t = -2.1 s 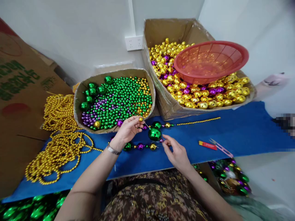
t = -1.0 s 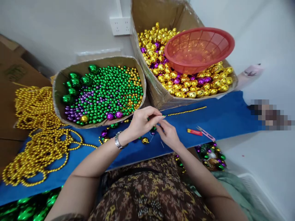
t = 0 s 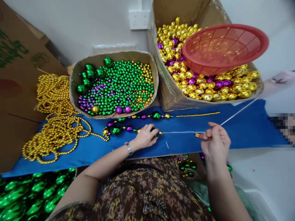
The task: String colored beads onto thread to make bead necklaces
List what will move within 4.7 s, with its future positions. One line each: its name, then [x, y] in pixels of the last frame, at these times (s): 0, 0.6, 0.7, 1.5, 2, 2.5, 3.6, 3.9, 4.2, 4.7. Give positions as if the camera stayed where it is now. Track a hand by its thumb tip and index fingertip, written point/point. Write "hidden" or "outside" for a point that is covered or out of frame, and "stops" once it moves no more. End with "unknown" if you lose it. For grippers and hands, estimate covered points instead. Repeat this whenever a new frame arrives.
long beading needle: [240, 111] [188, 113] [177, 113] [164, 118] [151, 121] [150, 125] [151, 115] [153, 116] [150, 117] [151, 120]
multicolored bead necklace strand: [129, 129] [123, 128] stops
large green bead: [154, 131] [140, 134] stops
small gold bead: [160, 133] [149, 132] stops
medium purple bead: [127, 110] [127, 110] [127, 110] [127, 110] [133, 105] [137, 110] [158, 126] [160, 126] [157, 126] [156, 127]
small green bead: hidden hidden hidden hidden hidden hidden hidden hidden [142, 106] [145, 116]
left hand: [157, 137]/[158, 131] [143, 126]/[146, 121] [133, 115]/[134, 111] [123, 103]/[123, 102] [131, 101]/[134, 101] [134, 104]/[138, 107] [142, 103]/[144, 102] [145, 98]/[147, 98] [143, 104]/[145, 104] [148, 113]/[150, 110]
right hand: [215, 124]/[209, 124] [183, 129]/[178, 123] [176, 131]/[172, 125] [169, 133]/[164, 128] [161, 137]/[156, 132] [160, 137]/[154, 133] [162, 133]/[158, 130] stops

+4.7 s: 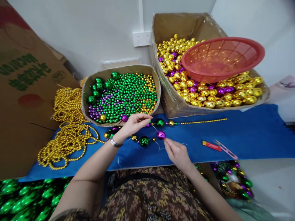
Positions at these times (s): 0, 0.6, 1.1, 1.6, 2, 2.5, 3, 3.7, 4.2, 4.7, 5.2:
long beading needle: [155, 128] [150, 126] [148, 128] [148, 127] [149, 133] [150, 130] [152, 125] [155, 117] [146, 118] [145, 123] hidden
small green bead: [148, 123] [154, 131] [153, 132] [153, 132] [151, 135] [152, 133] [154, 134] [161, 129] [155, 130] stops
medium gold bead: [103, 118] [109, 113] [139, 122] [138, 124] [144, 127] [145, 126] [149, 128] [156, 123] [150, 124] stops
small purple bead: hidden hidden hidden hidden hidden hidden hidden hidden [134, 108] [141, 116] [148, 123]
left hand: [151, 121]/[154, 118] [114, 116]/[113, 112] [139, 127]/[142, 116] [137, 127]/[141, 117] [144, 127]/[146, 122] [147, 126]/[147, 122] [153, 132]/[153, 125] [119, 102]/[119, 100] [134, 107]/[136, 106] [141, 115]/[139, 115] [147, 120]/[143, 118]
right hand: [166, 142]/[162, 139] [164, 144]/[159, 141] [164, 144]/[160, 141] [164, 144]/[160, 142] [163, 144]/[159, 142] [163, 144]/[161, 143] [162, 142]/[161, 132] [168, 140]/[166, 130] [165, 141]/[162, 131] stops

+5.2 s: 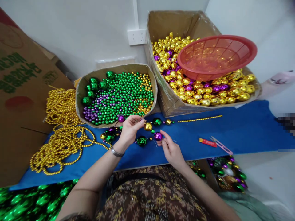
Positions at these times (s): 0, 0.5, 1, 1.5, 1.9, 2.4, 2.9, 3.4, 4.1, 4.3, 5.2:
long beading needle: hidden hidden hidden [209, 116] [216, 117] [224, 117] [223, 118] [177, 122] [154, 132] [155, 133] [158, 134]
multicolored bead necklace strand: [109, 138] [109, 138] [109, 138] [122, 137] [121, 136] [110, 141] stops
large green bead: [142, 141] [142, 141] [142, 140] [142, 140] [137, 141] [131, 142] [125, 144] stops
medium purple bead: [158, 136] [160, 140] [164, 138] hidden hidden hidden [137, 139] stops
small green bead: [153, 131] hidden hidden hidden hidden hidden [143, 139] stops
medium gold bead: [148, 126] [160, 135] [166, 140] [169, 144] [162, 141] [148, 139] stops
small purple bead: [144, 123] [156, 131] [166, 138] [175, 143] [168, 140] [154, 140] stops
large green bead: hidden hidden hidden hidden hidden hidden [102, 85] [101, 82] [140, 115] [143, 117] [148, 124]
left hand: [144, 120]/[140, 118] [159, 126]/[158, 126] [165, 121]/[165, 120] [165, 146]/[165, 139] [153, 147]/[153, 141] [140, 143]/[141, 132] [117, 106]/[117, 102] [111, 80]/[105, 83] [136, 112]/[138, 111] [138, 114]/[140, 110] [152, 129]/[141, 113]
right hand: [163, 141]/[160, 130] [172, 139]/[166, 129] [168, 131]/[164, 131] [195, 130]/[190, 129] [207, 126]/[203, 126] [212, 126]/[207, 126] [207, 129]/[202, 125] [175, 136]/[170, 131] [165, 142]/[160, 139] [166, 141]/[162, 139] [167, 141]/[163, 140]

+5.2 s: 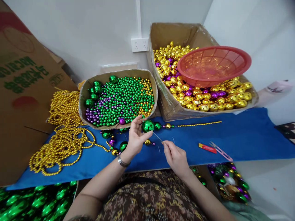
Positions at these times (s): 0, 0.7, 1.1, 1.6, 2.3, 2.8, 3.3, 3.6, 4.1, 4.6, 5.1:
long beading needle: [158, 137] [157, 124] [159, 123] [157, 124] [157, 122] [156, 127] [163, 130] [167, 130] [155, 132] [148, 140] hidden
large green bead: [148, 126] [165, 135] [166, 133] [164, 134] [165, 133] [159, 136] [163, 140] [166, 139] [161, 143] [157, 147] [157, 148]
small gold bead: hidden hidden hidden hidden [145, 110] [155, 159] [151, 151] [148, 146] [144, 137] [140, 134] [150, 145]
left hand: [152, 132]/[141, 116] [138, 106]/[139, 104] [138, 104]/[140, 103] [142, 111]/[142, 106] [146, 111]/[147, 109] [147, 129]/[148, 127] [159, 171]/[162, 171] [159, 172]/[160, 173] [144, 138]/[145, 136] [139, 134]/[141, 132] [149, 142]/[150, 142]
right hand: [166, 145]/[162, 143] [172, 143]/[169, 142] [173, 141]/[171, 141] [171, 142]/[169, 141] [171, 142]/[169, 142] [163, 144]/[160, 145] [164, 147]/[162, 149] [166, 146]/[164, 148] [166, 151]/[164, 153] [165, 154]/[162, 153] [163, 152]/[160, 149]

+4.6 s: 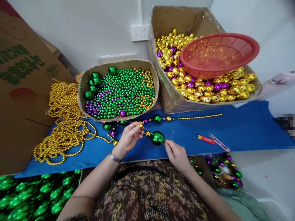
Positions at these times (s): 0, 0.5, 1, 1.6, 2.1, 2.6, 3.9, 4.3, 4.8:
long beading needle: [148, 131] hidden hidden [258, 118] [252, 114] [182, 122] [158, 135] [157, 125] [158, 123]
small gold bead: [141, 126] [151, 136] hidden hidden hidden [163, 142] stops
medium purple bead: [123, 114] [123, 114] [123, 114] [123, 114] [123, 114] [123, 113] [147, 126] [165, 132] [165, 132]
left hand: [140, 125]/[142, 123] [150, 133]/[150, 134] [157, 131]/[160, 130] [169, 141]/[170, 139] [165, 141]/[163, 137] [126, 114]/[125, 111] [151, 129]/[147, 116] [145, 116]/[145, 107] [143, 109]/[144, 108]
right hand: [166, 144]/[162, 143] [163, 143]/[160, 141] [159, 135]/[155, 134] [228, 125]/[218, 124] [224, 124]/[215, 122] [182, 134]/[176, 130] [166, 143]/[161, 139] [170, 139]/[166, 136] [171, 138]/[166, 136]

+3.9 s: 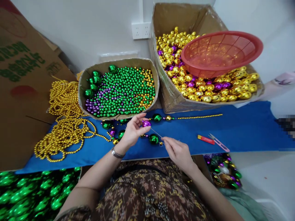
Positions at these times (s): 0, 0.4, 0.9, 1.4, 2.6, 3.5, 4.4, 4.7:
long beading needle: [157, 134] [156, 124] [157, 122] [155, 123] hidden [215, 122] [228, 133] [222, 131]
multicolored bead necklace strand: [112, 133] [112, 133] [112, 133] [112, 133] [112, 133] [118, 132] [133, 122] [135, 122]
medium purple bead: [146, 125] [164, 131] [164, 131] [162, 130] [162, 136] [165, 132] stops
small green bead: hidden hidden hidden [146, 112] hidden hidden [175, 128] [175, 128]
left hand: [150, 128]/[146, 115] [144, 115]/[144, 105] [143, 108]/[144, 107] [145, 111]/[147, 110] [164, 127]/[164, 128] [177, 130]/[172, 132] [197, 106]/[191, 108] [195, 110]/[190, 112]
right hand: [165, 142]/[160, 138] [169, 139]/[165, 135] [170, 138]/[165, 135] [168, 138]/[164, 134] [169, 133]/[167, 129] [247, 118]/[240, 126] [251, 131]/[251, 135] [237, 122]/[236, 120]

